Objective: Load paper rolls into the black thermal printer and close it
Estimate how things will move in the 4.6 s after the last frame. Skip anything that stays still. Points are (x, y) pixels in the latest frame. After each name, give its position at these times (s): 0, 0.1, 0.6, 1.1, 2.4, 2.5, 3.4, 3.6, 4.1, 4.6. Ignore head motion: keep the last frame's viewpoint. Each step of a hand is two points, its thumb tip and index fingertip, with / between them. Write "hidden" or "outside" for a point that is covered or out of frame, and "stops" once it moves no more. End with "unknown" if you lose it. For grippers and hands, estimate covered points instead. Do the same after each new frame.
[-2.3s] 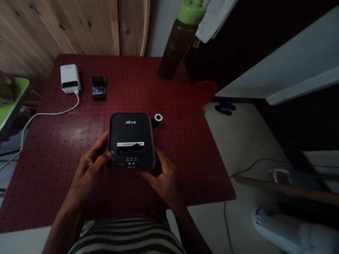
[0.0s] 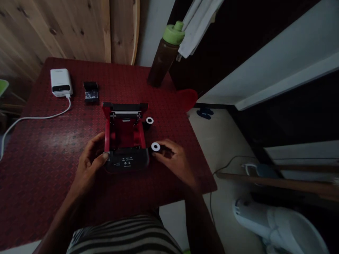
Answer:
black paper roll with white end: (149, 123) (149, 123) (149, 123) (170, 124) (122, 141) (121, 141) hidden hidden hidden hidden
left hand: (109, 151)/(106, 134) (108, 151)/(106, 134) (108, 151)/(106, 134) (109, 151)/(107, 134) (110, 151)/(108, 135) (110, 152)/(108, 136) (110, 138)/(99, 121) (112, 144)/(105, 129) (112, 146)/(107, 129) (109, 153)/(107, 135)
right hand: (155, 151)/(153, 147) (152, 153)/(147, 148) (162, 135)/(158, 129) (163, 129)/(163, 120) (129, 141)/(114, 145) (128, 147)/(116, 152) (134, 154)/(125, 153) (134, 155)/(124, 155) (135, 160)/(127, 150) (137, 168)/(145, 150)

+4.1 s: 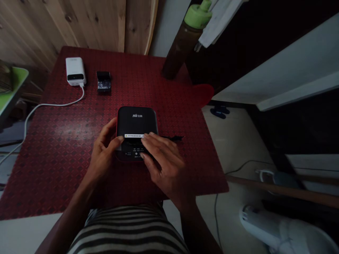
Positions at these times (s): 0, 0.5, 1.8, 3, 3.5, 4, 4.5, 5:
black paper roll with white end: (162, 142) (162, 142) (162, 142) (162, 142) (162, 142) (161, 143) (165, 138) (134, 126)
black paper roll with white end: hidden hidden hidden (169, 104) (160, 113) stops
left hand: (123, 135)/(119, 118) (120, 142)/(118, 125) stops
right hand: (146, 151)/(139, 140) (146, 159)/(156, 143) (134, 129)/(128, 130) (164, 107)/(170, 105) (173, 121)/(172, 112) (161, 146)/(157, 135) (166, 144)/(165, 137) (139, 130)/(134, 129)

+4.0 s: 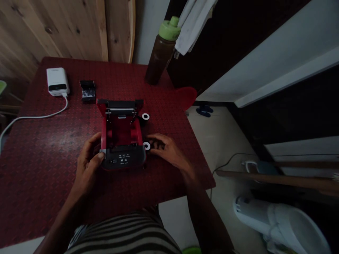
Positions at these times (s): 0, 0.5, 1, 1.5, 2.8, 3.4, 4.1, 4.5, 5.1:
black paper roll with white end: (147, 147) (149, 142) (118, 133) (114, 136) (119, 137) hidden hidden hidden (119, 135)
left hand: (104, 149)/(103, 134) (105, 150)/(104, 134) (104, 151)/(104, 135) (104, 151)/(104, 135) (86, 102)/(99, 98) (110, 140)/(103, 126) (105, 150)/(102, 133) stops
right hand: (148, 150)/(144, 139) (152, 147)/(151, 140) (124, 136)/(120, 136) (125, 137)/(120, 137) (128, 146)/(121, 150) (130, 152)/(122, 153) (142, 162)/(149, 141) (132, 164)/(137, 150) (131, 164)/(136, 150)

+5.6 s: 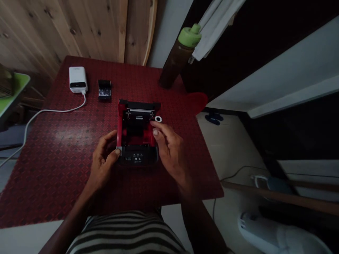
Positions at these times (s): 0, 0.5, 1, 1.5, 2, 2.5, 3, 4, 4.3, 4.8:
black paper roll with white end: (136, 132) (134, 129) (139, 132) (146, 135) (159, 148) (159, 149) (159, 149) hidden hidden hidden
black paper roll with white end: (158, 120) (158, 120) (158, 120) (158, 120) (158, 120) (158, 120) (167, 120) (136, 140) (134, 137) (132, 138)
right hand: (156, 131)/(149, 124) (149, 124)/(144, 125) (137, 136)/(132, 137) (146, 139)/(143, 133) (159, 152)/(155, 145) (176, 138)/(169, 135) (159, 122)/(164, 118) (138, 143)/(132, 137) (135, 138)/(133, 137) (137, 135)/(134, 137)

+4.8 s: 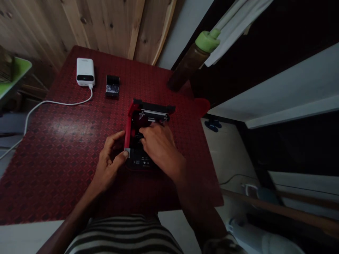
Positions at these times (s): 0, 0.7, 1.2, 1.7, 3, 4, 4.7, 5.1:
black paper roll with white end: (139, 139) (145, 140) hidden hidden hidden (143, 137) (166, 135) (173, 121)
left hand: (128, 149)/(126, 133) (125, 128)/(120, 112) (138, 129)/(131, 130) (134, 138)/(128, 123) (131, 146)/(127, 130) (129, 147)/(125, 131) stops
right hand: (143, 136)/(139, 138) (150, 151)/(142, 155) (154, 156)/(141, 154) (151, 156)/(143, 149) (147, 168)/(172, 143) (142, 140)/(138, 140) (161, 138)/(158, 130) (166, 121)/(168, 119)

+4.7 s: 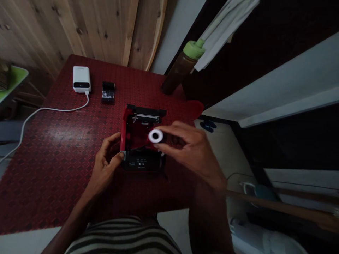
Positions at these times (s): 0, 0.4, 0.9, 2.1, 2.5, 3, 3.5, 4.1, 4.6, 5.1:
black paper roll with white end: hidden (160, 153) (160, 153) (137, 138) (136, 140) (137, 141) (139, 139) hidden hidden hidden
black paper roll with white end: (159, 137) (167, 123) (161, 125) stops
left hand: (125, 150)/(122, 134) (125, 150)/(121, 133) (125, 149)/(120, 133) (124, 150)/(122, 134) (125, 150)/(122, 134) (125, 151)/(121, 135) (125, 119)/(121, 103) (132, 141)/(123, 123) (132, 143)/(125, 124) (126, 151)/(123, 133)
right hand: (155, 140)/(152, 133) (161, 124)/(163, 122) (164, 137)/(163, 129) (142, 140)/(136, 140) (141, 138)/(134, 141) (140, 148)/(135, 156) (141, 146)/(140, 153) (150, 159)/(143, 164) (147, 159)/(143, 160) (146, 171)/(158, 151)

